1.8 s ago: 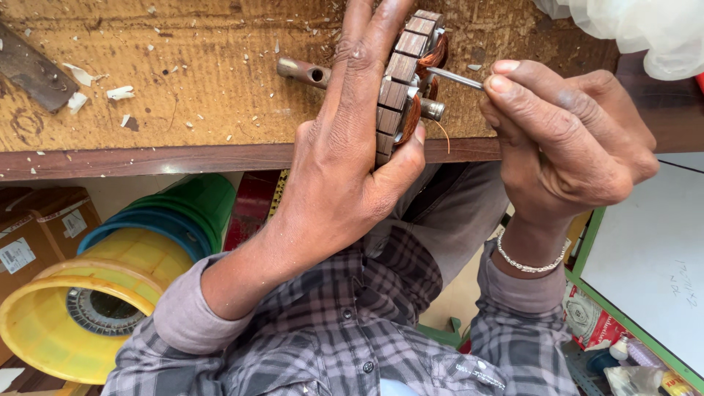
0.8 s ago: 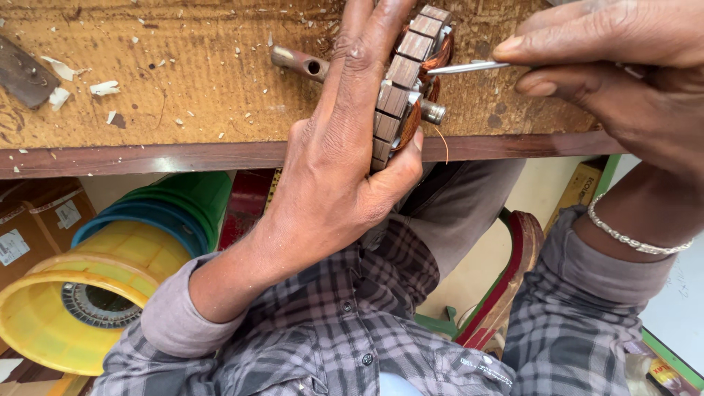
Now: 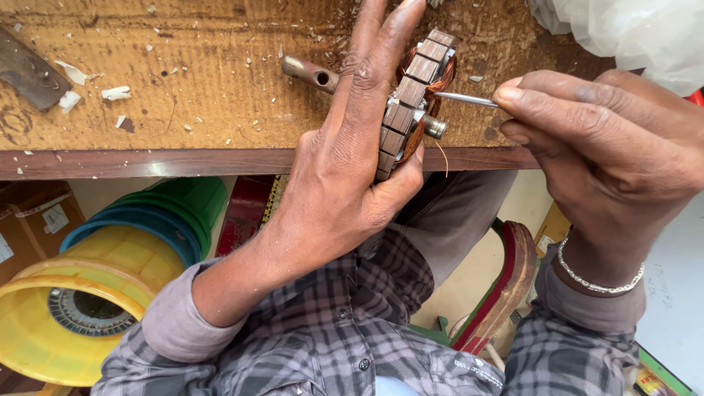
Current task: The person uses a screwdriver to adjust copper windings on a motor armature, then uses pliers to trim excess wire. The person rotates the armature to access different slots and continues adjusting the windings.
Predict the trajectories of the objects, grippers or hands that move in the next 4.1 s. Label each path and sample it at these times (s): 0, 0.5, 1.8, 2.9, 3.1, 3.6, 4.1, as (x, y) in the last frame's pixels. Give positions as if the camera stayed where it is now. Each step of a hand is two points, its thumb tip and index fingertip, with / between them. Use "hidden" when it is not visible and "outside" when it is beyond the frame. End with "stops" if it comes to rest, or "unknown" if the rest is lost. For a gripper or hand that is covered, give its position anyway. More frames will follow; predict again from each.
motor armature with copper windings: (414, 103) (409, 103) (405, 123) (412, 125) (413, 128) (411, 134) (410, 124)
green-handled screwdriver: (486, 102) (472, 112) (455, 141) (518, 192) (473, 158) (467, 159) (459, 149)
left hand: (387, 171)/(374, 59) (386, 166)/(375, 54) (395, 171)/(355, 58) (391, 169)/(364, 54) (391, 167)/(361, 53) (389, 172)/(357, 71) (384, 172)/(352, 68)
right hand: (505, 113)/(516, 92) (534, 124)/(497, 107) (461, 162)/(472, 134) (479, 179)/(513, 159) (470, 169)/(498, 162) (462, 160)/(485, 154) (494, 156)/(483, 148)

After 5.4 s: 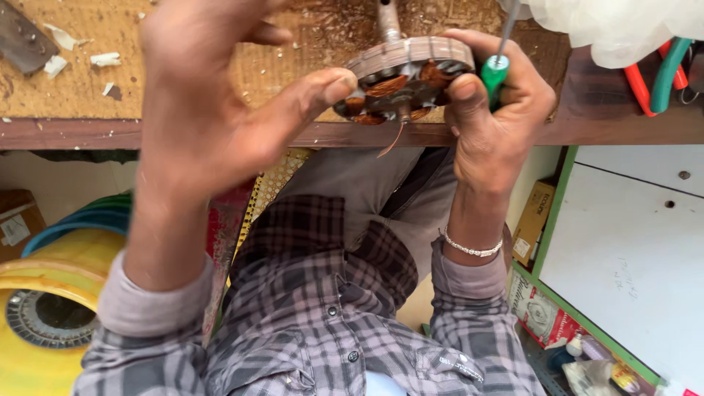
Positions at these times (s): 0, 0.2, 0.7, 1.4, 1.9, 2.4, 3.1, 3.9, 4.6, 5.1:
motor armature with copper windings: (401, 79) (417, 75) (427, 81) (465, 69) (454, 71) (455, 73) (462, 73) (465, 74) (442, 74) (436, 76)
green-handled screwdriver: (498, 61) (509, 71) (545, 103) (577, 204) (620, 161) (617, 122) (586, 109) (578, 100) (573, 86) (531, 74)
left hand: (342, 87)/outside (379, 97)/(361, 64) (425, 91)/(422, 23) (466, 87)/(464, 49) (446, 88)/(447, 52) (456, 86)/(450, 56) (447, 86)/(444, 56) (453, 87)/(448, 58) (431, 93)/(430, 64) (435, 100)/(430, 69)
right hand: (465, 88)/(453, 47) (472, 92)/(466, 55) (542, 123)/(523, 70) (590, 229)/(581, 179) (610, 188)/(618, 139) (614, 152)/(627, 92) (568, 145)/(608, 81) (563, 113)/(596, 72) (539, 110)/(548, 81) (573, 136)/(576, 87)

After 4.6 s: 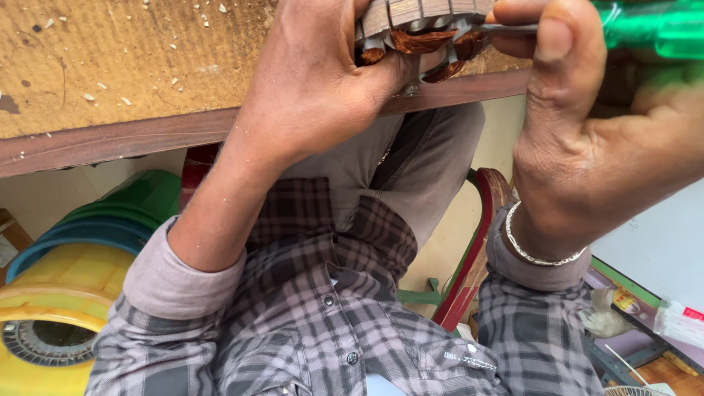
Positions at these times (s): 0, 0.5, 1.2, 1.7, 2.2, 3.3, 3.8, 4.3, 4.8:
motor armature with copper windings: (424, 29) (416, 32) (444, 32) (430, 34) (441, 27) hidden (456, 27) (453, 28) (436, 28)
green-handled screwdriver: (611, 24) (545, 13) (669, 53) (613, 60) (602, 62) (604, 58) (624, 70) (561, 131) (597, 112)
left hand: (412, 56)/(407, 17) (419, 65)/(408, 23) (427, 53)/(410, 27) (412, 60)/(414, 24) (425, 50)/(413, 20) unknown
right hand: (562, 67)/(570, 20) (609, 96)/(609, 23) (647, 112)/(660, 16) (601, 108)/(633, 12) (588, 110)/(624, 15) (581, 107)/(625, 13) (585, 82)/(639, 25) (542, 111)/(580, 99) (620, 129)/(590, 89)

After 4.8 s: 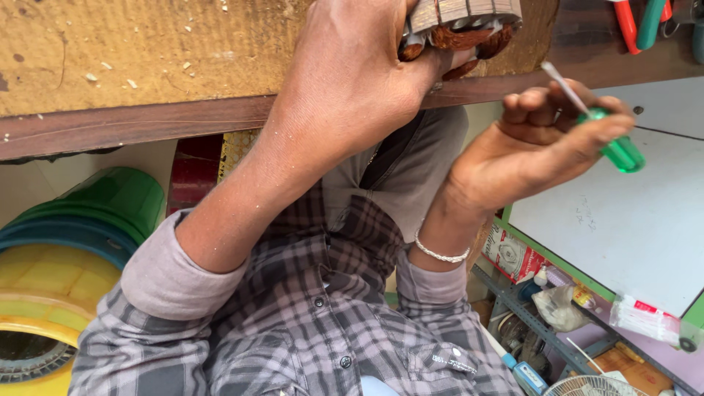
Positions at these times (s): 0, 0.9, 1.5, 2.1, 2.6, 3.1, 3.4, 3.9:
motor armature with copper windings: (460, 29) (428, 45) (452, 30) (462, 55) (463, 45) (465, 34) stops
green-handled screwdriver: (596, 119) (517, 103) (516, 107) (636, 173) (662, 117) (630, 56) (619, 57) (609, 3)
left hand: (466, 52)/(464, 11) (435, 69)/outside (467, 64)/(479, 41) (438, 70)/(482, 5) (469, 64)/(489, 1) (475, 56)/outside stops
right hand: (618, 136)/(589, 97) (443, 84)/outside (443, 73)/(478, 13) (664, 190)/(651, 125) (701, 168)/(678, 82) (637, 101)/(639, 13) (634, 97)/(627, 13) (617, 78)/(605, 15)

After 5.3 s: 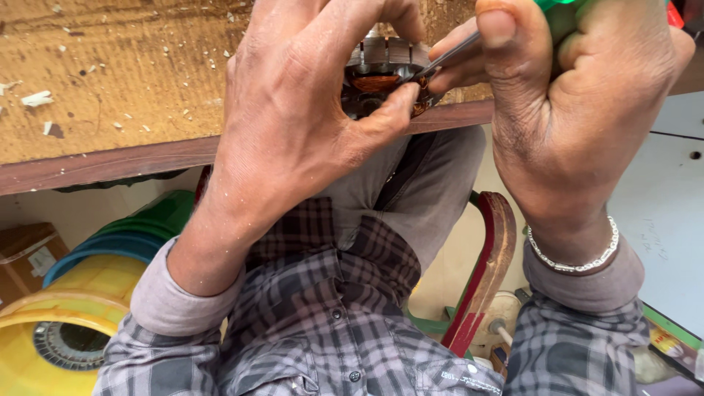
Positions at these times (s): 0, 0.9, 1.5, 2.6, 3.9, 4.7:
motor armature with copper windings: (387, 77) (412, 71) (366, 78) (337, 45) (344, 36) (372, 31)
green-handled screwdriver: (544, 6) outside (557, 21) (402, 20) (490, 151) (477, 99)
left hand: (393, 88)/(390, 32) (389, 82)/(407, 20) (355, 90)/(363, 21) (361, 67)/(321, 10) (349, 53)/outside (368, 57)/outside
right hand: (491, 52)/(502, 20) (574, 13)/(529, 44) (623, 47)/(538, 19) (450, 63)/(477, 19) (510, 188)/(563, 137) (451, 105)/(505, 94)

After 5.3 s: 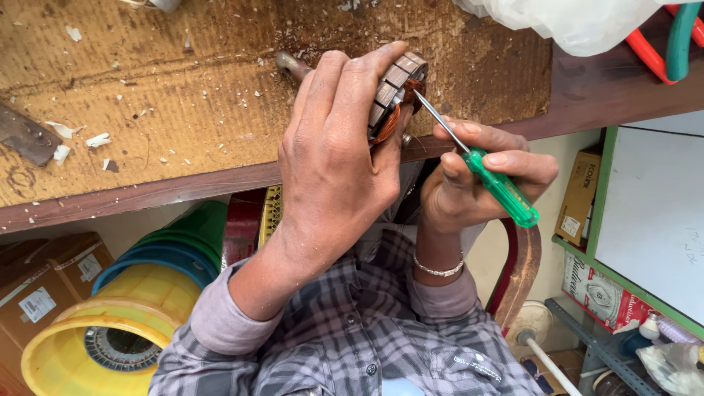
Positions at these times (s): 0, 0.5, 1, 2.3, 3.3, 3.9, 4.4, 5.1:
motor armature with copper windings: (396, 97) (399, 98) (397, 101) (395, 105) (355, 145) (354, 140) (366, 138) (364, 139)
green-handled screwdriver: (476, 160) (477, 157) (472, 166) (475, 157) (422, 70) stops
teal-handled long-nose pliers: (681, 38) (681, 38) (681, 38) (681, 38) (681, 38) (630, 161) (603, 223) (389, 265)
left hand: (397, 113)/(391, 52) (402, 116)/(394, 52) (402, 117)/(394, 53) (397, 123)/(386, 62) (363, 140)/(345, 101) (355, 137)/(345, 98) (365, 140)/(356, 98) (371, 146)/(346, 111)
right hand: (454, 157)/(501, 153) (454, 154)/(496, 150) (452, 163)/(493, 161) (461, 149)/(485, 142) (598, 64)/(605, 39) unknown

